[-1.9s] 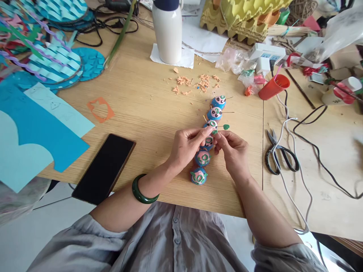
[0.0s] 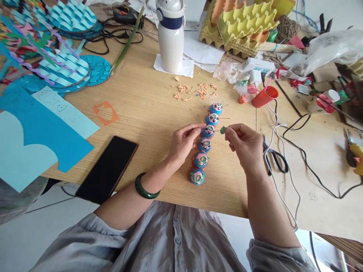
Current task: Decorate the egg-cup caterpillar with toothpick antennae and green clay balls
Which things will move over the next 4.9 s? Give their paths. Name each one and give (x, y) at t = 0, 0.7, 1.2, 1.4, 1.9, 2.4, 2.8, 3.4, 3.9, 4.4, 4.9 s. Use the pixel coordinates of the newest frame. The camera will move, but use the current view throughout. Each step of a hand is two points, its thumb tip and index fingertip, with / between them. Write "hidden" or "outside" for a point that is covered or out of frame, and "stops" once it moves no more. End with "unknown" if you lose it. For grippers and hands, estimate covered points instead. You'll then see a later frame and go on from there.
left hand: (204, 127)/(206, 126) (205, 125)/(201, 130) (207, 118)/(202, 122) (207, 119)/(203, 122) (203, 120)/(201, 121) (203, 118)/(199, 123) (206, 119)/(199, 123) (205, 122)/(201, 121) (206, 122)/(205, 125) (195, 113)/(198, 111) (218, 128)/(217, 111)
right hand: (224, 128)/(224, 134) (225, 125)/(221, 130) (238, 124)/(231, 128) (237, 124)/(230, 128) (234, 123)/(228, 128) (233, 124)/(227, 128) (233, 123)/(226, 129) (231, 123)/(225, 129) (231, 123)/(225, 129) (237, 124)/(229, 126) (217, 138)/(216, 127)

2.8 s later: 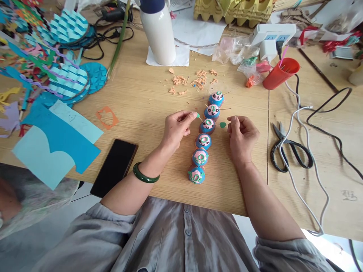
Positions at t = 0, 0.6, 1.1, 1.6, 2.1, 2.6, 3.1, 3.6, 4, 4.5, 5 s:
left hand: (201, 113)/(195, 118) (201, 116)/(197, 116) (201, 116)/(201, 119) (187, 108)/(191, 105) (211, 122)/(211, 103) (212, 128)/(213, 129) (196, 116)/(198, 115) (201, 120)/(201, 125) (204, 125)/(207, 119) (207, 124)/(206, 129) (208, 122)/(207, 136)
right hand: (233, 114)/(227, 121) (232, 114)/(227, 121) (232, 114)/(226, 122) (238, 114)/(231, 118) (212, 134)/(209, 121) (213, 132)/(211, 129) (217, 126)/(212, 126) (216, 124)/(212, 124) (210, 133)/(203, 122) (214, 127)/(210, 120) (211, 130)/(210, 132)

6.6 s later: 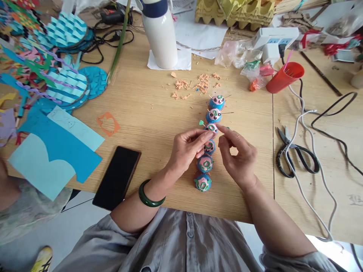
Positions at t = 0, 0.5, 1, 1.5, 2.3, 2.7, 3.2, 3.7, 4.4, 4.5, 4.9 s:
right hand: (222, 139)/(213, 128) (223, 136)/(214, 130) (218, 138)/(214, 133) (219, 136)/(218, 136) (217, 135)/(218, 137) (218, 136)/(216, 128) (217, 137)/(219, 139) (215, 136)/(214, 138) (217, 135)/(218, 133) (216, 136)/(218, 137) (218, 133)/(218, 135)

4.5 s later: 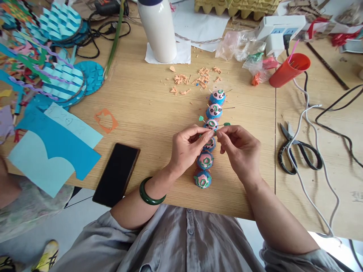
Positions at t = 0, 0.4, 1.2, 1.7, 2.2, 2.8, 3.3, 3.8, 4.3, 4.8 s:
small green clay piece: (216, 131) (216, 132) (217, 131) (239, 112) (233, 108) stops
left hand: (216, 132)/(215, 134) (216, 131)/(215, 133) (215, 131)/(214, 132) (206, 120)/(210, 131) (204, 119)/(209, 132) (205, 121)/(211, 132) (205, 122)/(211, 130) (204, 123)/(208, 107) (207, 128)/(213, 113) (215, 132)/(217, 131)
right hand: (216, 131)/(219, 132) (219, 129)/(218, 131) (214, 133)/(216, 138) (238, 109)/(238, 118) (232, 105)/(239, 113) (231, 105)/(238, 112) (241, 96)/(237, 110) (218, 128)/(213, 120) (216, 136)/(214, 135) (218, 135)/(217, 133)

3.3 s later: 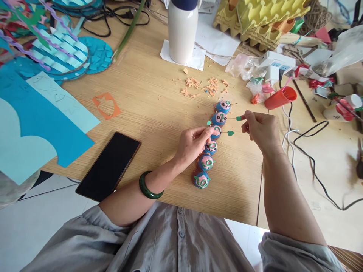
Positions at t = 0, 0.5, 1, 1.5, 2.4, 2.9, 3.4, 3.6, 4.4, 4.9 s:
left hand: (217, 127)/(218, 136) (217, 128)/(220, 114) (220, 133)/(225, 121) (226, 138)/(225, 137) (226, 135)/(220, 143) (228, 135)/(220, 148) (228, 138)/(223, 143) (228, 137)/(220, 144) (226, 133)/(218, 147) (225, 135)/(222, 143)
right hand: (245, 111)/(240, 122) (226, 134)/(225, 127) (223, 142)/(223, 140) (225, 141)/(225, 139) (222, 142)/(223, 138) (221, 143)/(221, 133) (224, 144)/(223, 131) (224, 144)/(223, 132) (224, 143)/(224, 136) (225, 143)/(225, 136)

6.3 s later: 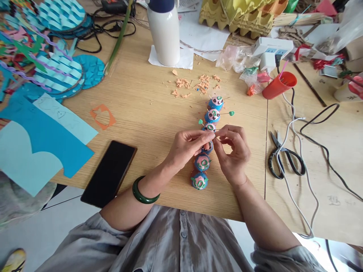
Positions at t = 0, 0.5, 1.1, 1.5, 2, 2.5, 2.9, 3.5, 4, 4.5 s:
left hand: (215, 133)/(211, 144) (215, 134)/(213, 138) (210, 126)/(214, 142) (211, 130)/(207, 151) (209, 129)/(210, 148) (207, 127)/(211, 147) (219, 137)/(216, 139) (215, 133)/(214, 137) (214, 132)/(215, 133) (214, 134)/(214, 136)
right hand: (214, 140)/(214, 135) (223, 137)/(218, 131) (216, 139)/(213, 132) (213, 140)/(213, 136) (213, 141)/(210, 135) (214, 140)/(211, 135) (217, 138)/(217, 136) (217, 136)/(217, 138) (215, 137)/(216, 138) (213, 137)/(214, 138)

